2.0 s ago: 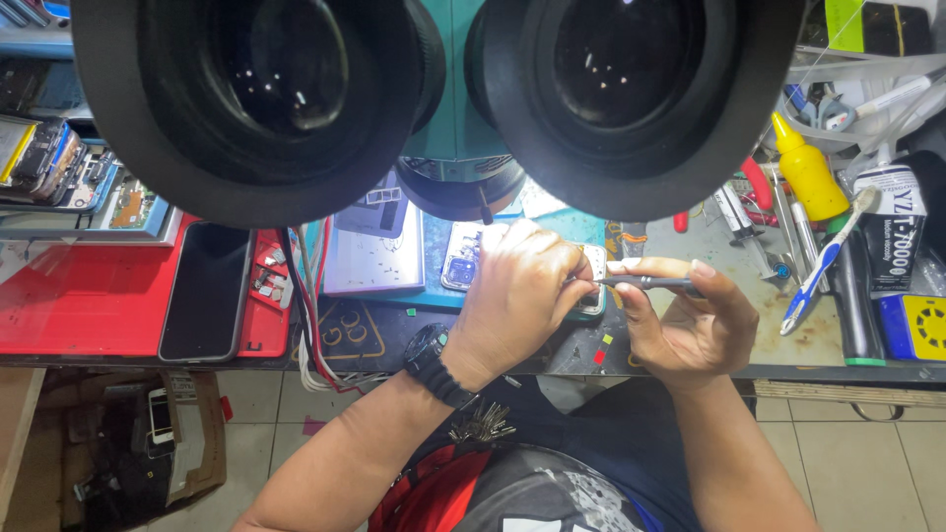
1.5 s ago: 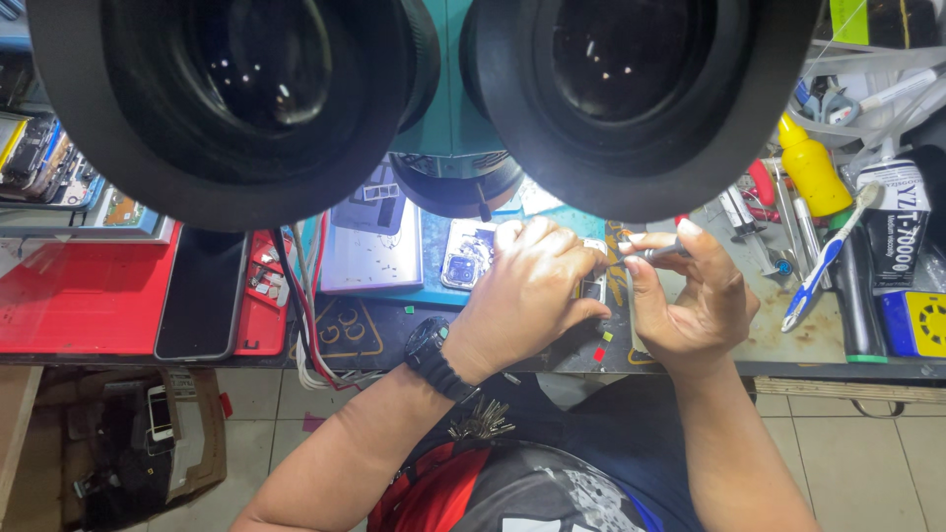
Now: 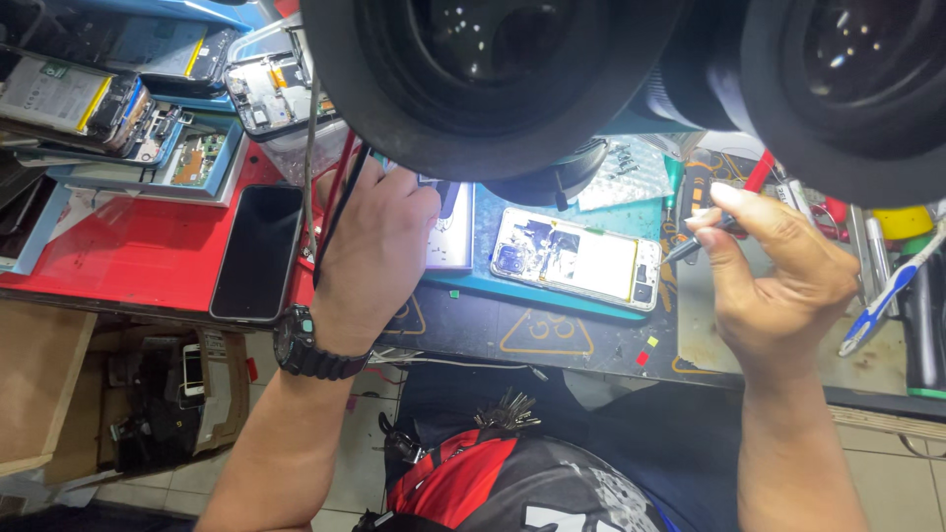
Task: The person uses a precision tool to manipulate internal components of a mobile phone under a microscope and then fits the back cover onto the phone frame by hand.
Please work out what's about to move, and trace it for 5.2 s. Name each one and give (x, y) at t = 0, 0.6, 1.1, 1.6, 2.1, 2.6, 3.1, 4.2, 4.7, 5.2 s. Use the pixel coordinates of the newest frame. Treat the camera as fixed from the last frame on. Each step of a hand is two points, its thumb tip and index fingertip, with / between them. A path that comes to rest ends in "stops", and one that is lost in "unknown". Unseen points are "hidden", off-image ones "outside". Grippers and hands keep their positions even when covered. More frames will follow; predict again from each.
grey precision screwdriver: (701, 239) (695, 243) (731, 256) (712, 252) (710, 255) (707, 256) (683, 254) (668, 253) (670, 255) (760, 271)
left hand: (427, 213)/(426, 217) (642, 289)/(630, 276) (644, 276)/(632, 270) (644, 276)/(632, 269) (646, 276)/(630, 269) (632, 278)/(635, 261) (618, 318)/(618, 304) (631, 321)/(639, 292) (637, 319)/(638, 292) (647, 287)/(649, 278)
right hand: (704, 218)/(719, 186) (685, 246)/(722, 194) (704, 264)/(795, 224) (681, 260)/(749, 231) (688, 263)/(753, 231) (688, 253)/(745, 229) (677, 256)/(716, 218) (689, 242)/(697, 228) (678, 241)/(690, 225) (740, 272)/(850, 246)

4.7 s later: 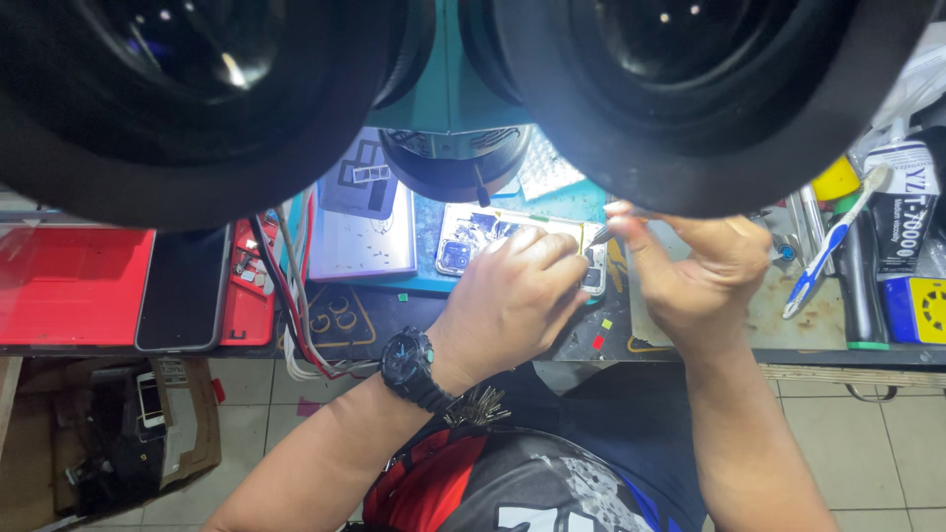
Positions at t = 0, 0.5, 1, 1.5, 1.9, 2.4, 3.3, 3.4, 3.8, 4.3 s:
grey precision screwdriver: (609, 231) (701, 238) (696, 259) (685, 246) (661, 243) (660, 246) (681, 246) (686, 245) (709, 250) (704, 266)
left hand: (585, 300)/(582, 271) (593, 265)/(594, 255) (599, 264)/(583, 253) (579, 248)/(574, 240) (577, 246)/(574, 235) (576, 251)/(582, 242) (588, 261)/(584, 255) (587, 256)/(587, 245) (599, 249)/(584, 242) (603, 264)/(592, 252)
right hand: (616, 215)/(625, 197) (683, 239)/(785, 204) (675, 261)/(775, 235) (656, 250)/(729, 214) (638, 247)/(697, 217) (639, 251)/(699, 219) (661, 249)/(728, 227) (663, 247)/(731, 227) (686, 250)/(763, 231) (673, 264)/(767, 242)

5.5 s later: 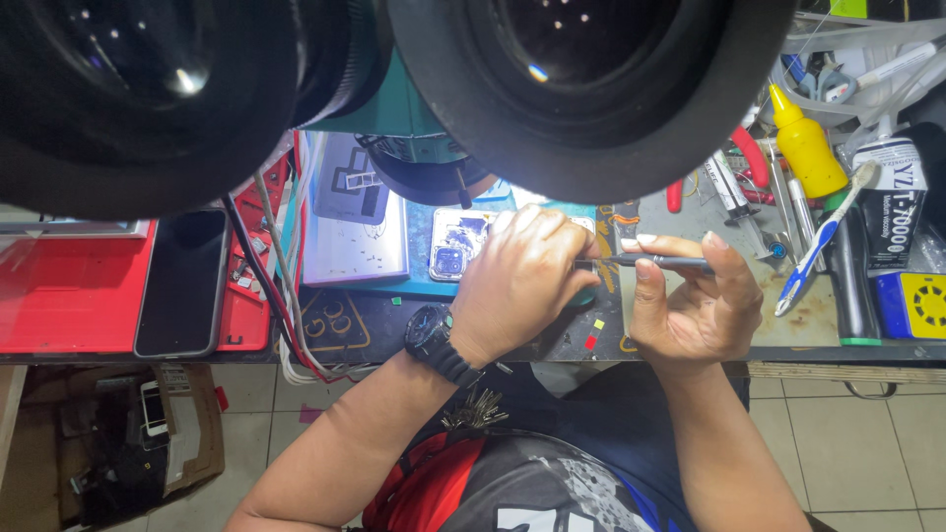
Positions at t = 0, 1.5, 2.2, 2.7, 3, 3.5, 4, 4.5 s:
grey precision screwdriver: (661, 262) (602, 226) (613, 220) (591, 259) (582, 248) (590, 237) stops
opened white phone frame: (513, 248) (500, 250) (500, 250) (495, 271) (482, 246) stops
left hand: (596, 283)/(585, 253) (344, 231)/(340, 233) (359, 218)/(349, 220) (561, 277)/(548, 262) (539, 224)/(525, 219) stops
right hand: (648, 254)/(714, 234) (615, 207)/(626, 165) (628, 212)/(632, 179) (598, 229)/(602, 183) (602, 240)/(590, 210) (604, 236)/(600, 196) (585, 226)/(601, 185) (593, 239)/(611, 193)

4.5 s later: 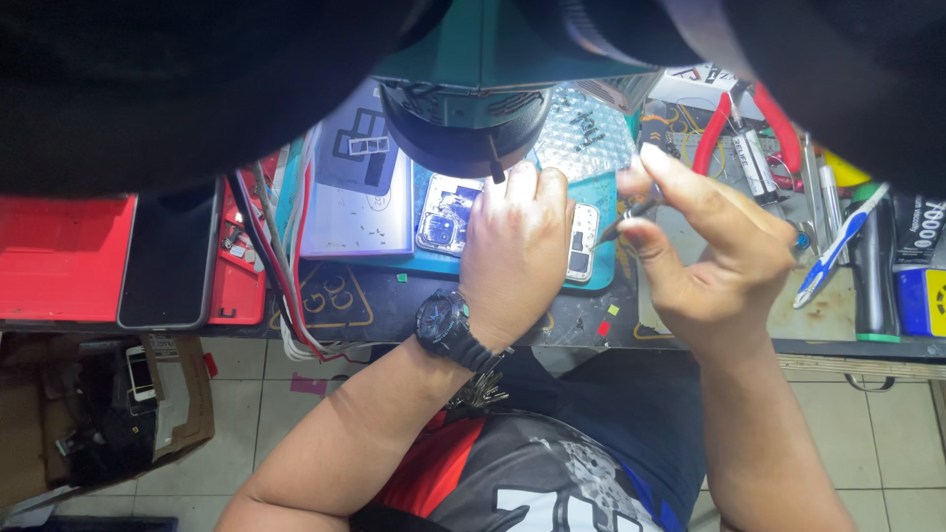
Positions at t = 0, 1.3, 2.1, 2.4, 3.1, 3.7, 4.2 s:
grey precision screwdriver: (627, 219) (700, 234) (676, 244) (675, 245) (679, 241) stops
left hand: (569, 204)/(555, 199) (596, 250)/(583, 241) (599, 260)/(576, 237) (596, 261)/(573, 238) (590, 256)/(571, 237) (587, 248)/(576, 236) (589, 230)/(570, 228)
right hand: (631, 225)/(659, 174) (672, 237)/(767, 205) (652, 243)/(733, 205) (652, 242)/(735, 206) (659, 241)/(743, 205) (661, 236)/(735, 207) (664, 240)/(744, 207)

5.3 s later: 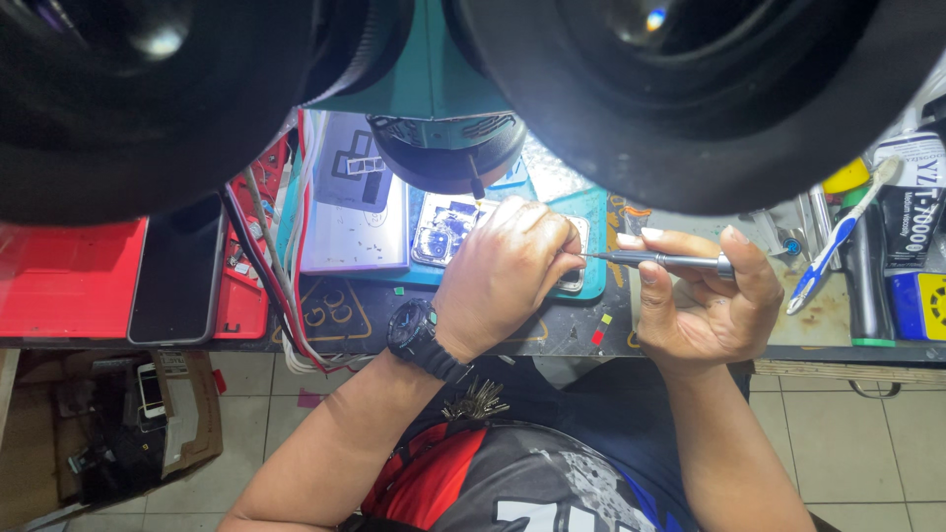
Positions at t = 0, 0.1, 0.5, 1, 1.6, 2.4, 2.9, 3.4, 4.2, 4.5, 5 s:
grey precision screwdriver: (668, 262) (669, 262) (660, 261) (659, 237) (647, 230) (604, 213) (610, 216) (612, 198) (614, 234) (610, 234) (641, 208)
left hand: (583, 263)/(567, 245) (584, 264)/(568, 246) (587, 265)/(571, 246) (601, 301)/(586, 239) (600, 299)/(583, 236) (575, 238)/(557, 231) (576, 241)/(552, 236) (569, 240)/(560, 233) (570, 245)/(559, 235) (571, 246)/(560, 236) (574, 252)/(561, 227)
right hand: (647, 258)/(736, 230) (647, 260)/(732, 231) (637, 260)/(716, 227) (640, 235)/(704, 199) (637, 232)/(681, 195) (607, 202)/(620, 157) (605, 195)/(620, 153) (601, 213)/(629, 131) (600, 239)/(643, 199) (593, 236)/(638, 199) (623, 215)/(668, 164)

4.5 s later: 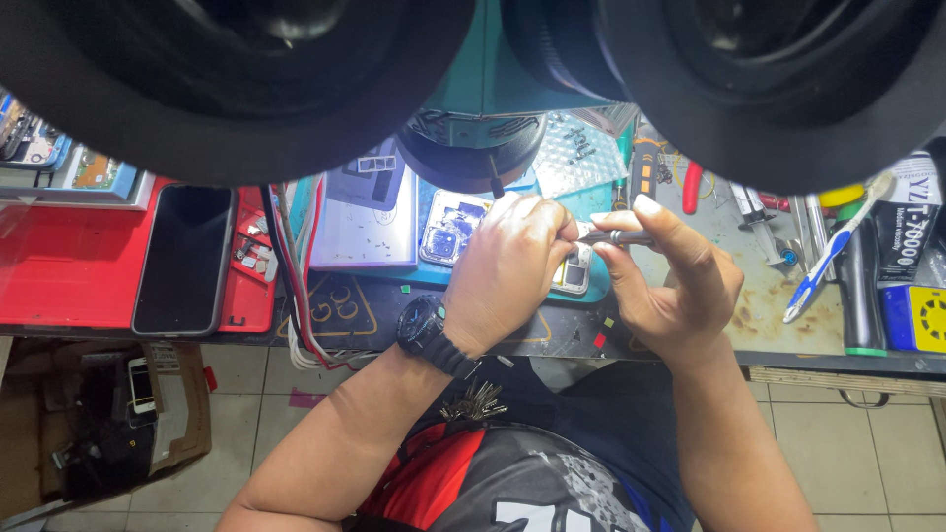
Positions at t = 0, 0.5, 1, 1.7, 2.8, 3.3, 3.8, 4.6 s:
grey precision screwdriver: (618, 236) (646, 212) (619, 208) (617, 198) (613, 205) (633, 221) (624, 226) (634, 227)
left hand: (576, 248)/(566, 237) (579, 254)/(568, 230) (567, 254)/(557, 235) (341, 226)/(351, 223) (569, 243)/(559, 236) stops
right hand: (600, 238)/(647, 203) (628, 219)/(676, 171) (614, 197)/(636, 150) (627, 191)/(633, 142) (610, 188)/(622, 156) (609, 225)/(683, 174) (601, 230)/(659, 184) (614, 231)/(681, 187)

